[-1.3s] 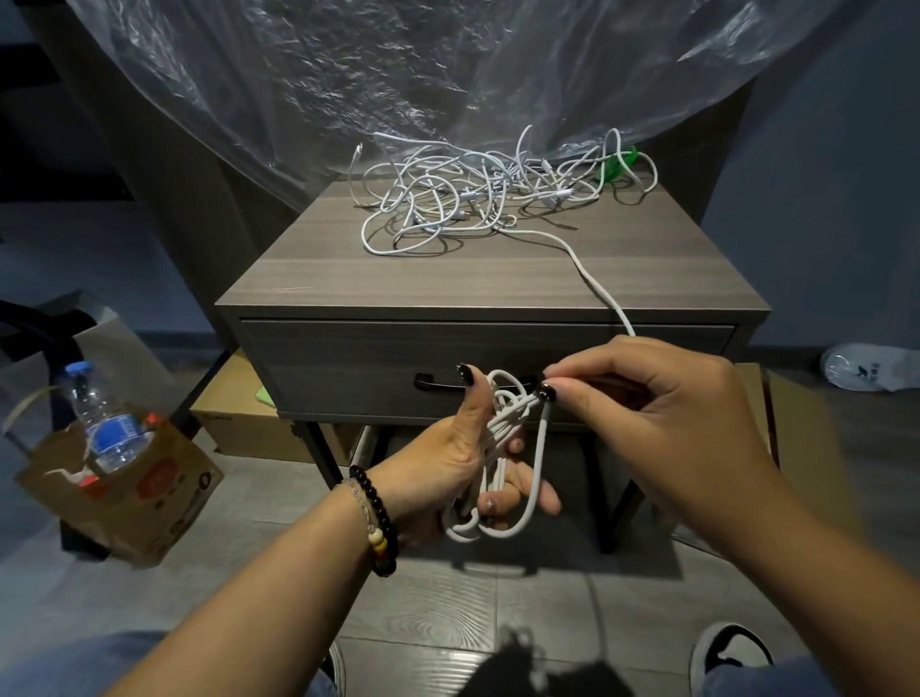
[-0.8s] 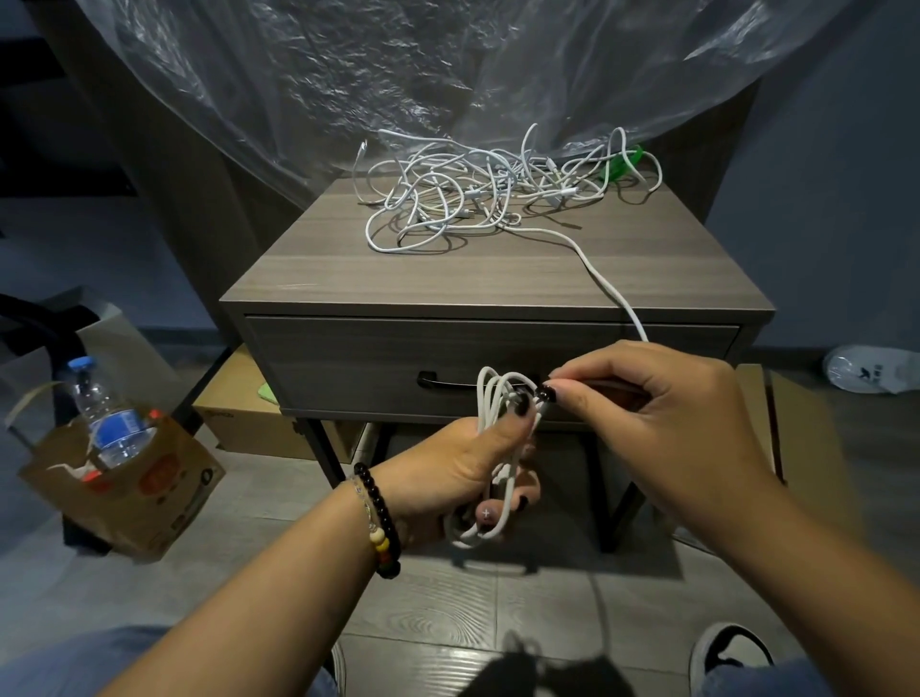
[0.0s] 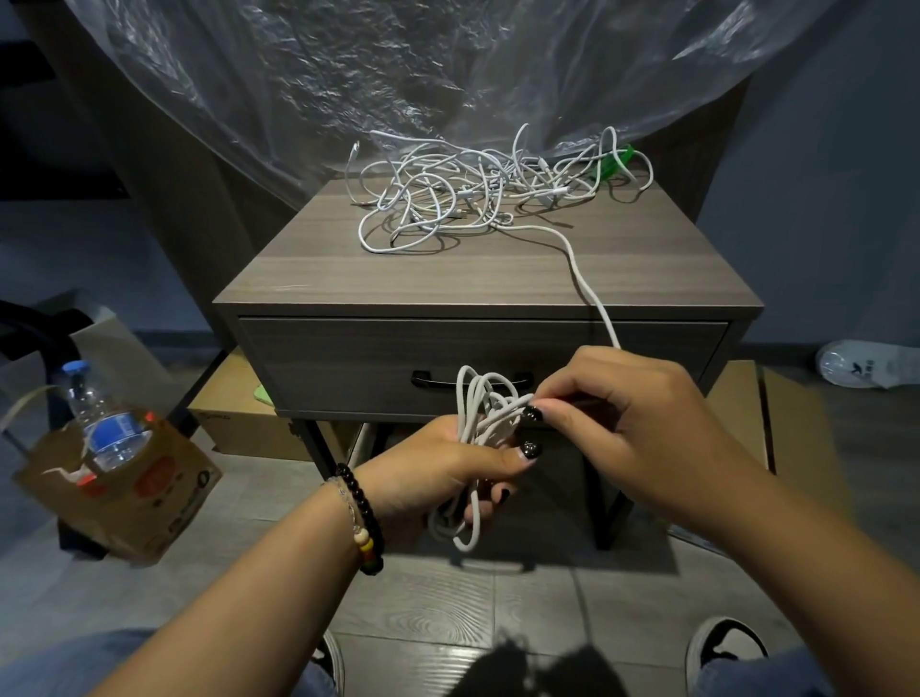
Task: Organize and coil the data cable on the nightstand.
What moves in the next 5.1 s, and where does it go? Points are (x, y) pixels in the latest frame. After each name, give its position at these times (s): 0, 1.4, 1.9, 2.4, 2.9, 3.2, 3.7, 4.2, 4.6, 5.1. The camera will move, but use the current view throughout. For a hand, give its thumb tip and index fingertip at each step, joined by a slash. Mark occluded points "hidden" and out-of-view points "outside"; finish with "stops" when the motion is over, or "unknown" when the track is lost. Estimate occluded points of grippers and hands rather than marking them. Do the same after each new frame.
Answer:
thick white coiled data cable: (480, 431) (350, 319) (262, 275) (268, 318) (300, 309) (298, 302) (300, 311) (324, 277) (393, 269) (400, 262)
left hand: (544, 460)/(524, 460) (375, 300)/(393, 302) (225, 224)/(287, 187) (289, 288)/(302, 280) (327, 292)/(351, 291) (333, 288)/(357, 288) (330, 293)/(355, 294) (378, 260)/(414, 269) (454, 280)/(461, 295) (443, 260)/(453, 290)
right hand: (534, 403)/(531, 403) (521, 323)/(510, 318) (482, 260)/(486, 266) (493, 34)/(492, 48) outside outside outside (438, 270)/(423, 262) (466, 338)/(443, 326) (515, 252)/(487, 202)

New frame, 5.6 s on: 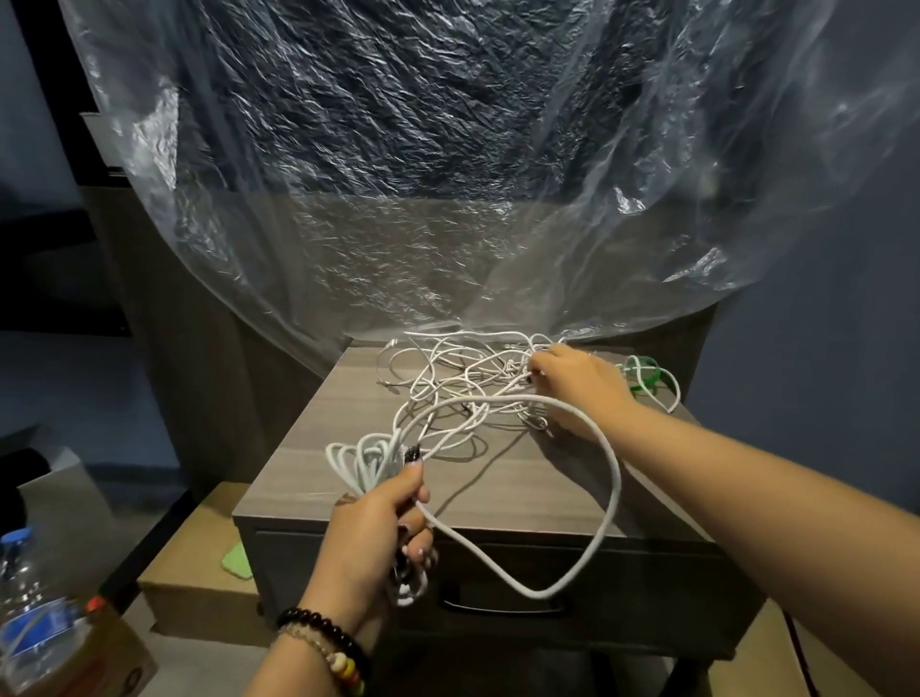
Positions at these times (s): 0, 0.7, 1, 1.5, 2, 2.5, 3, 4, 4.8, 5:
thick white coiled data cable: (377, 473) (357, 477) (364, 476) (362, 470) (381, 480) (367, 494) (387, 486) (415, 465) (394, 478) (388, 472)
tangle of thin white cables: (489, 379) (497, 319) (507, 366) (480, 360) (480, 360) (511, 382) (501, 374) (461, 365) (505, 373) (503, 366)
left hand: (423, 460)/(430, 501) (397, 472)/(399, 507) (405, 475)/(419, 490) (409, 465)/(425, 492) (431, 476)/(454, 499) (419, 513)/(424, 529) (429, 507)/(439, 520) (461, 470)/(477, 493) (443, 482)/(452, 502) (434, 475)/(443, 497)
right hand: (535, 374)/(536, 371) (542, 184)/(540, 188) (517, 233)/(527, 269) (460, 383)/(460, 384) (459, 445)/(461, 439) (546, 356)/(541, 356) (494, 214)/(515, 227) (469, 420)/(475, 414) (506, 289)/(498, 300) (481, 233)/(486, 254)

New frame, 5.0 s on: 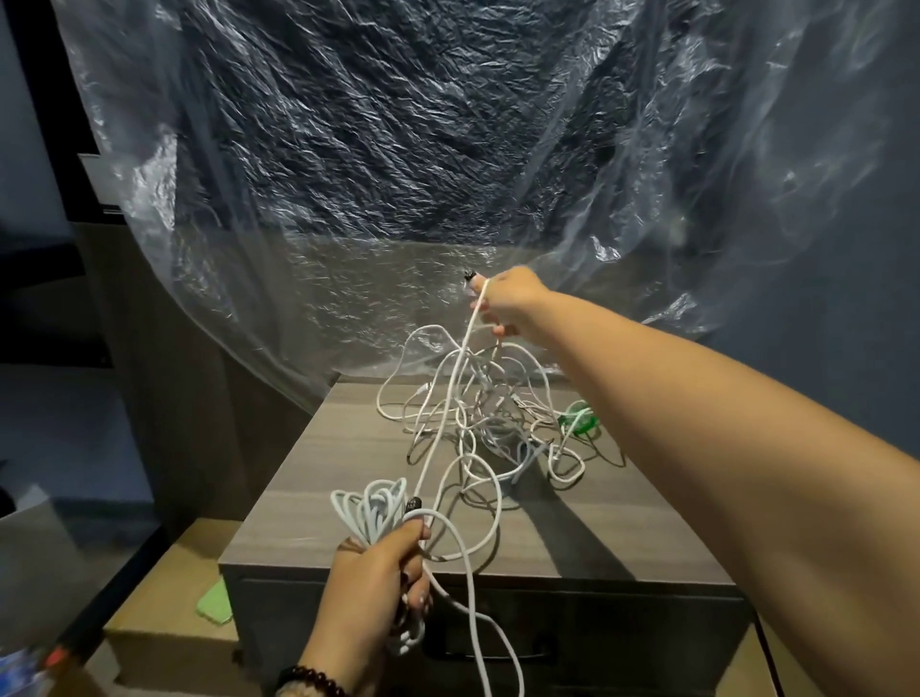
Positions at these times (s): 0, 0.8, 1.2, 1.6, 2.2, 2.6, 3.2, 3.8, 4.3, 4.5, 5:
thick white coiled data cable: (377, 517) (370, 509) (415, 498) (441, 493) (420, 483) (412, 480) (387, 474) (336, 505) (332, 493) (316, 497) (341, 491)
tangle of thin white cables: (489, 407) (483, 401) (488, 435) (509, 455) (509, 455) (487, 431) (472, 436) stops
left hand: (423, 521)/(432, 544) (415, 515)/(417, 534) (464, 499)/(456, 539) (484, 502)/(482, 513) (465, 498)/(472, 500) (459, 493)/(472, 482) (435, 479)/(452, 478) (399, 503)/(423, 490) (383, 495)/(391, 505) (375, 492)/(381, 509) (403, 481)/(413, 490)
right hand: (469, 281)/(473, 300) (510, 370)/(501, 383) (524, 501)/(501, 488) (492, 557)/(472, 541) (482, 455)/(478, 457) (515, 315)/(520, 337) (481, 421)/(441, 370) (539, 300)/(541, 303) (515, 166)/(527, 185) (501, 214)/(497, 216) (410, 378)/(400, 375)

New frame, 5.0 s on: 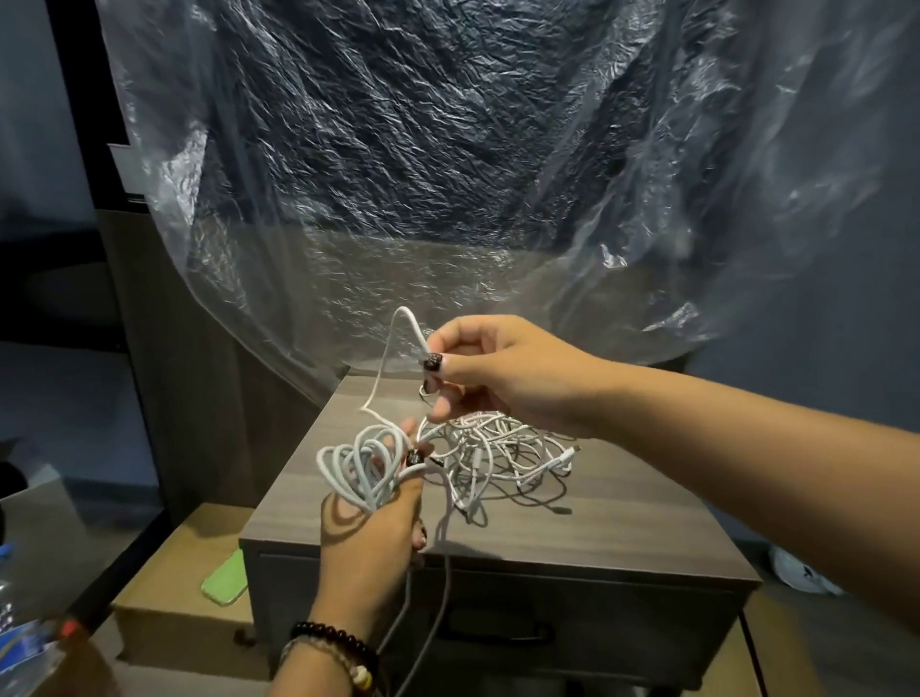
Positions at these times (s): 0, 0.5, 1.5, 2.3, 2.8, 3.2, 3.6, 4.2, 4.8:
thick white coiled data cable: (365, 471) (372, 460) (359, 464) (345, 470) (325, 472) (322, 472) (327, 471) (388, 460) (355, 467)
tangle of thin white cables: (496, 453) (496, 453) (508, 420) (509, 413) stops
green strap: (529, 399) (529, 399) (529, 399) (529, 399) (444, 383) (559, 273) (490, 384) (454, 475) (491, 496)
left hand: (420, 465)/(429, 474) (428, 447)/(440, 436) (414, 460)/(440, 454) (410, 462)/(421, 450) (388, 455)/(396, 450) (376, 454)/(392, 453) (387, 456)/(385, 451) (437, 468)/(439, 492) (415, 455)/(420, 445)
right hand: (433, 369)/(425, 366) (494, 441)/(505, 416) (534, 368)/(560, 371) (485, 378)/(482, 381) (538, 285)/(534, 290) (549, 183)/(540, 196) (467, 271)/(470, 297) (404, 362)/(393, 407) (490, 434)/(524, 468)

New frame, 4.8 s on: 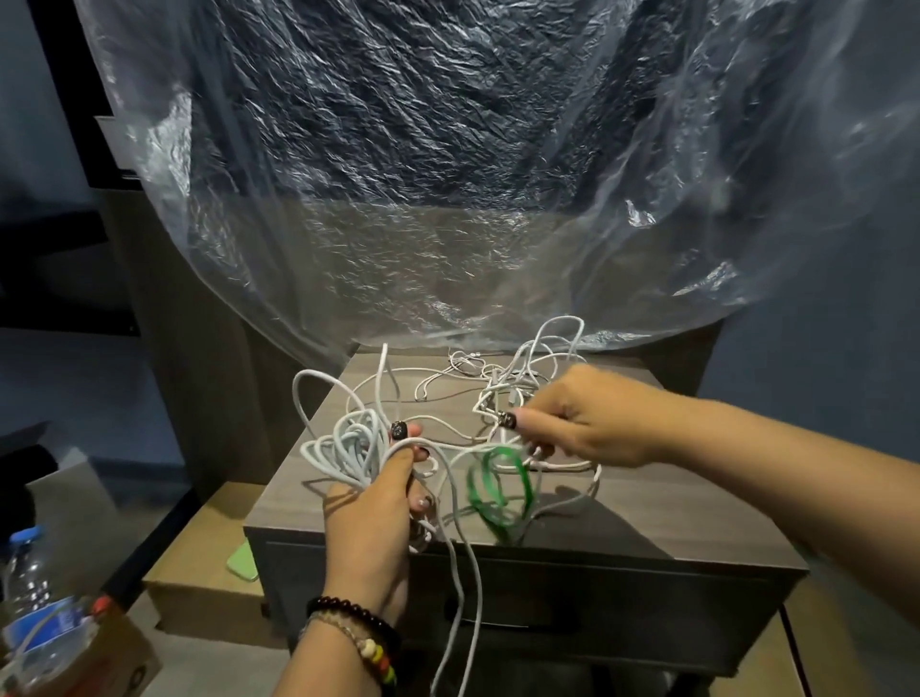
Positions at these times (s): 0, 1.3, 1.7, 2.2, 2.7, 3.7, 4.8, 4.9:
thick white coiled data cable: (355, 453) (339, 457) (344, 457) (342, 458) (297, 464) (283, 471) (366, 453) (355, 452)
tangle of thin white cables: (517, 385) (522, 388) (523, 388) (523, 388) (530, 390) (552, 386) (549, 415) (549, 415)
green strap: (500, 489) (562, 301) (549, 349) (549, 349) (578, 307) (548, 220) (467, 384) (481, 376)
left hand: (420, 438)/(426, 427) (405, 447)/(413, 448) (407, 448)/(414, 449) (406, 448)/(417, 454) (354, 444)/(371, 446) (348, 447)/(357, 451) (423, 452)/(441, 460) (412, 448)/(428, 452)
right hand: (501, 415)/(540, 451) (580, 277)/(576, 274) (595, 304)/(571, 283) (492, 417)/(503, 426) (532, 267)/(556, 278) (547, 202)/(551, 201) (503, 371)/(503, 361) (537, 343)/(532, 337)

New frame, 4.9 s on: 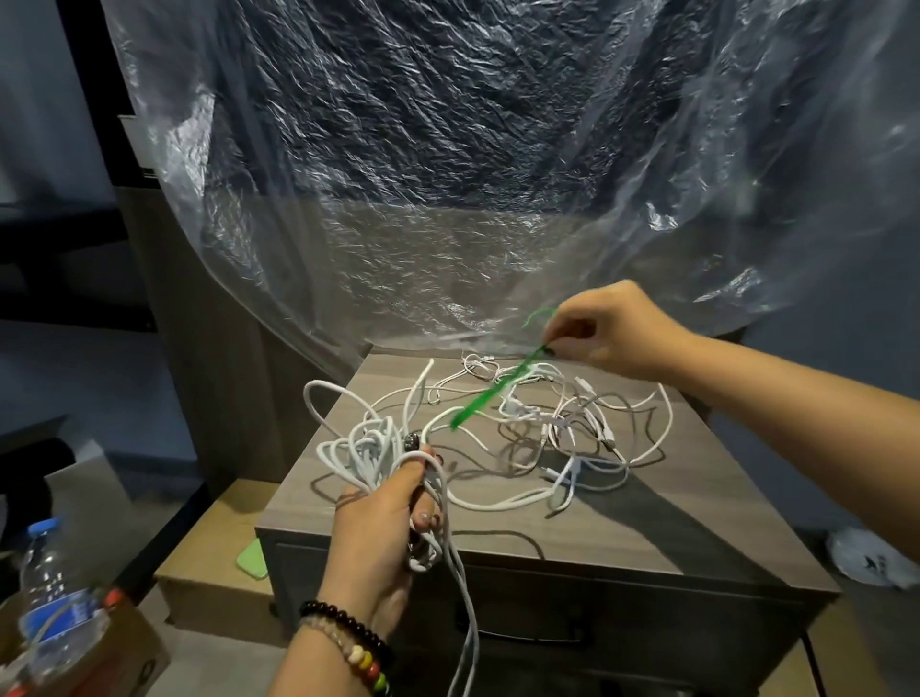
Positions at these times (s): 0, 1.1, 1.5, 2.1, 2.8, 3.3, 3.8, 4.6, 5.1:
thick white coiled data cable: (369, 456) (336, 463) (337, 463) (333, 466) (323, 463) (361, 455) (380, 452) (582, 381) (431, 233)
tangle of thin white cables: (561, 423) (561, 423) (582, 409) (576, 428) (526, 325) (564, 393) stops
green strap: (500, 382) (607, 374) stops
left hand: (427, 453)/(443, 457) (402, 455)/(409, 447) (396, 454)/(409, 449) (396, 456)/(406, 456) (384, 451)/(398, 451) (421, 451)/(437, 459) (439, 455)/(458, 465) (623, 441)/(648, 482) (493, 260)/(514, 289)
right hand: (556, 348)/(551, 341) (587, 325)/(564, 319) (606, 276)/(588, 269) (512, 394)/(513, 379) (560, 193)/(540, 166) (557, 144)/(553, 139) (570, 300)/(550, 296) (560, 573)/(555, 580) (607, 138)/(656, 147)

